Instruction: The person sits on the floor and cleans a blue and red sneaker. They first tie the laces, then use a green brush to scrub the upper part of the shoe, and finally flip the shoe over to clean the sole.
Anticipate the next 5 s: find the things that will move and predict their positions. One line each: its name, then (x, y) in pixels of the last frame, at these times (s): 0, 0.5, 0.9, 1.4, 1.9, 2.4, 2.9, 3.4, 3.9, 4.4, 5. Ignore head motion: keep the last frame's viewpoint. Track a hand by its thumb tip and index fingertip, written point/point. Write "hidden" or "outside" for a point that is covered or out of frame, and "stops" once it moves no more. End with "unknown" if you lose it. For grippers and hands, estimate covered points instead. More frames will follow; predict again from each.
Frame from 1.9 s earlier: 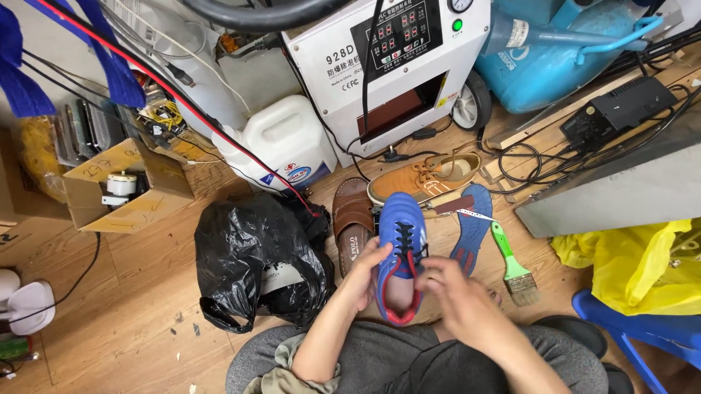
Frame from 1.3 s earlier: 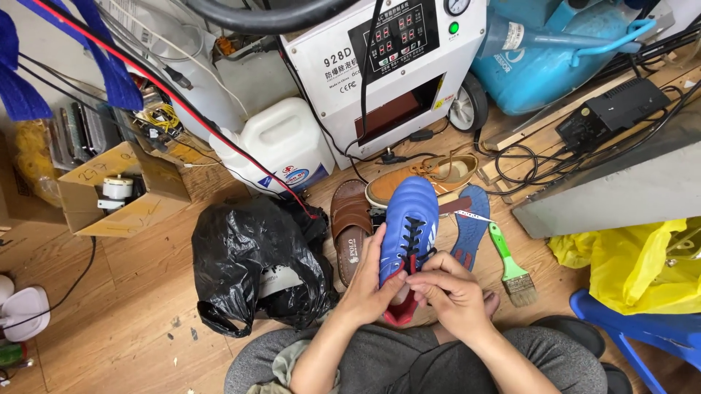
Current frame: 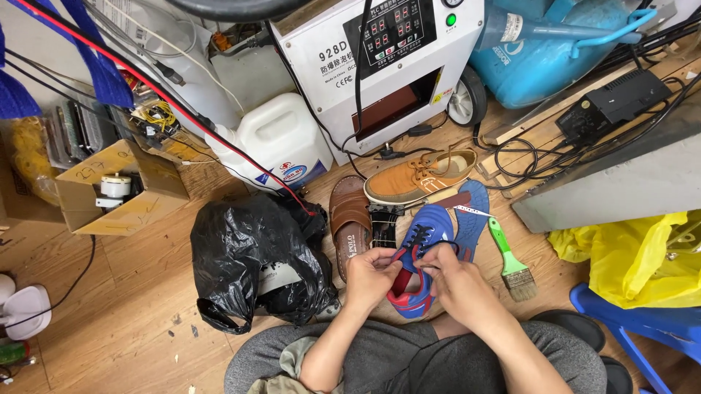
blue and red sneaker: (422, 258) (421, 263) (416, 257) (419, 251) (423, 257) (415, 239) (424, 250) (415, 234) (438, 228) (421, 245) (383, 258)
left hand: (397, 265)/(397, 255) (396, 266)/(396, 256) (395, 265)/(396, 256) (400, 267)/(401, 258) (404, 266)/(405, 258) (400, 258)/(402, 254) (383, 249)/(385, 251) (373, 246)/(376, 247) (157, 332)/(127, 336) (363, 264)/(372, 265) (355, 243)/(364, 242)
right hand: (432, 276)/(428, 261) (439, 265)/(432, 239) (420, 269)/(424, 268) (411, 262)/(416, 265) (415, 263)/(419, 266) (406, 262)/(406, 262) (467, 257)/(454, 244) (434, 293)/(407, 269) (467, 274)/(431, 255) (456, 285)/(422, 283) (407, 284)/(418, 283)

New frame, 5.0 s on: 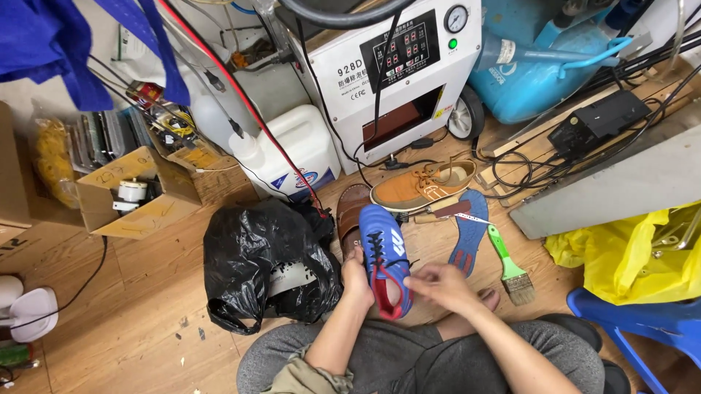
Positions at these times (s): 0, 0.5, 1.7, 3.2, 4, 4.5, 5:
blue and red sneaker: (386, 258) (398, 263) (458, 255) (448, 269) (432, 301) (438, 284) (436, 262)
left hand: (359, 244)/(368, 243) (372, 248)/(379, 251) (345, 235)/(355, 238) (481, 207)/(480, 204) (491, 235)/(490, 247) (462, 223)/(466, 226) (447, 226)/(447, 227)
right hand: (409, 283)/(419, 282) (408, 274)/(425, 282) (504, 230)/(491, 230) (472, 213)/(457, 223) (417, 263)/(438, 244) (439, 264)/(438, 255) (460, 231)/(448, 232)

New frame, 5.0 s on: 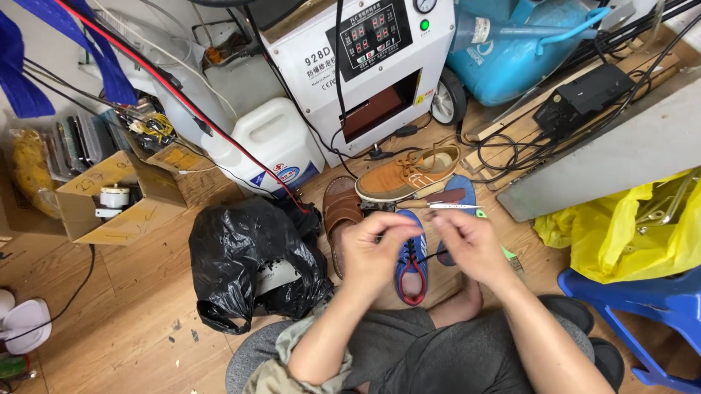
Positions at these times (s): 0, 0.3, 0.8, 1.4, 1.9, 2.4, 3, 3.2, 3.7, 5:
blue and red sneaker: (411, 259) (404, 268) (409, 250) (414, 260) (426, 252) (421, 248) (428, 252) (436, 255) (430, 242) (411, 240)
left hand: (417, 222)/(417, 223) (442, 194)/(441, 199) (399, 265)/(391, 254) (395, 262)/(409, 255) (408, 259)/(408, 266) (394, 248)/(402, 263) (401, 231)/(403, 229) (413, 218)/(416, 205) (435, 222)/(437, 222) (408, 223)/(416, 241)
right hand: (437, 225)/(425, 226) (431, 233)/(420, 243) (482, 214)/(473, 203) (494, 209)/(497, 183) (467, 215)/(468, 186) (469, 207)/(470, 186) (472, 215)/(473, 198) (466, 216)/(468, 201) (441, 207)/(434, 201) (416, 240)/(412, 237)

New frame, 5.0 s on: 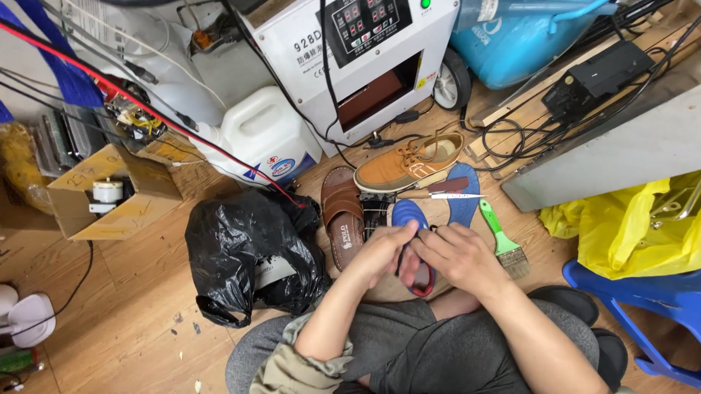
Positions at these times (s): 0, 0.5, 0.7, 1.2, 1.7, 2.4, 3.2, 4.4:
blue and red sneaker: (413, 243) (412, 243) (411, 246) (412, 247) (405, 247) (398, 246) (369, 258) (377, 255)
reddish-brown sandpaper strip: (449, 185) (449, 185) (449, 185) (449, 185) (449, 185) (449, 185) (442, 182) (393, 244)
left hand: (410, 223)/(418, 241) (310, 233)/(309, 238) (334, 249)/(328, 231) (402, 254)/(401, 253) (368, 265)/(362, 263) (393, 235)/(395, 239) (345, 245)/(380, 236) (351, 238)/(379, 212)
right hand: (418, 247)/(414, 242) (514, 249)/(513, 246) (491, 249)/(476, 231) (427, 257)/(431, 256) (467, 265)/(470, 266) (419, 254)/(419, 244) (449, 185)/(449, 183) (415, 242)/(401, 235)

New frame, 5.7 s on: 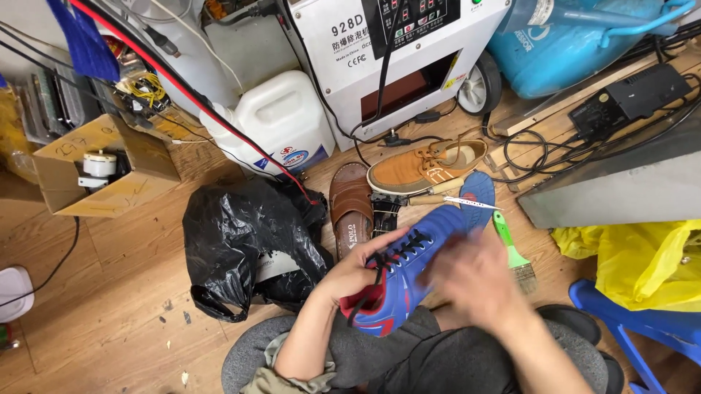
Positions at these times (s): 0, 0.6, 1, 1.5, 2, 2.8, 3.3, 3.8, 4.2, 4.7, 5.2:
blue and red sneaker: (400, 270) (404, 261) (405, 259) (402, 258) (397, 264) (395, 266) (401, 266) (404, 257) (399, 259) (398, 266) (410, 266)
reddish-brown sandpaper strip: (440, 258) (436, 253) (456, 233) (440, 270) (453, 234) (458, 253) (439, 257) (459, 232) (440, 260) (452, 244) (460, 242)
left hand: (396, 278)/(406, 228) (379, 281)/(404, 224) (379, 283)/(402, 223) (391, 274)/(399, 220) (387, 263)/(396, 223) (380, 261)/(396, 229) (392, 280)/(404, 229) (387, 273)/(397, 219) (379, 271)/(396, 222) (374, 275)/(400, 230) (380, 288)/(406, 232)
right hand: (441, 292)/(427, 267) (429, 267)/(426, 262) (447, 241)/(445, 238) (425, 280)/(419, 287) (457, 251)/(448, 241) (459, 252)/(452, 253) (439, 286)/(425, 266) (457, 258)/(453, 226) (440, 262)/(436, 263) (437, 261)/(448, 242) (454, 247)/(451, 243)

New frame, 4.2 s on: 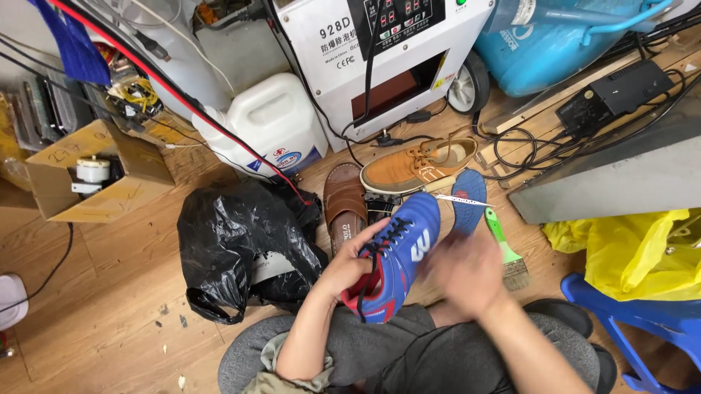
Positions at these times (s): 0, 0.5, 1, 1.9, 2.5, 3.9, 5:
blue and red sneaker: (394, 258) (394, 265) (404, 264) (417, 255) (440, 267) (413, 292) (412, 291)
reddish-brown sandpaper strip: (432, 256) (443, 241) (450, 238) (465, 231) (459, 246) (429, 248) (432, 241)
left hand: (375, 270)/(390, 222) (370, 275)/(395, 230) (376, 287)/(399, 232) (400, 284)/(391, 234) (420, 295)/(410, 250) (419, 297)/(426, 255) (422, 299)/(427, 249)
right hand: (433, 258)/(429, 260) (431, 259)/(441, 240) (446, 244)/(443, 240) (475, 220)/(473, 217) (462, 235)/(459, 229) (444, 248)/(434, 243) (439, 237)/(440, 231)

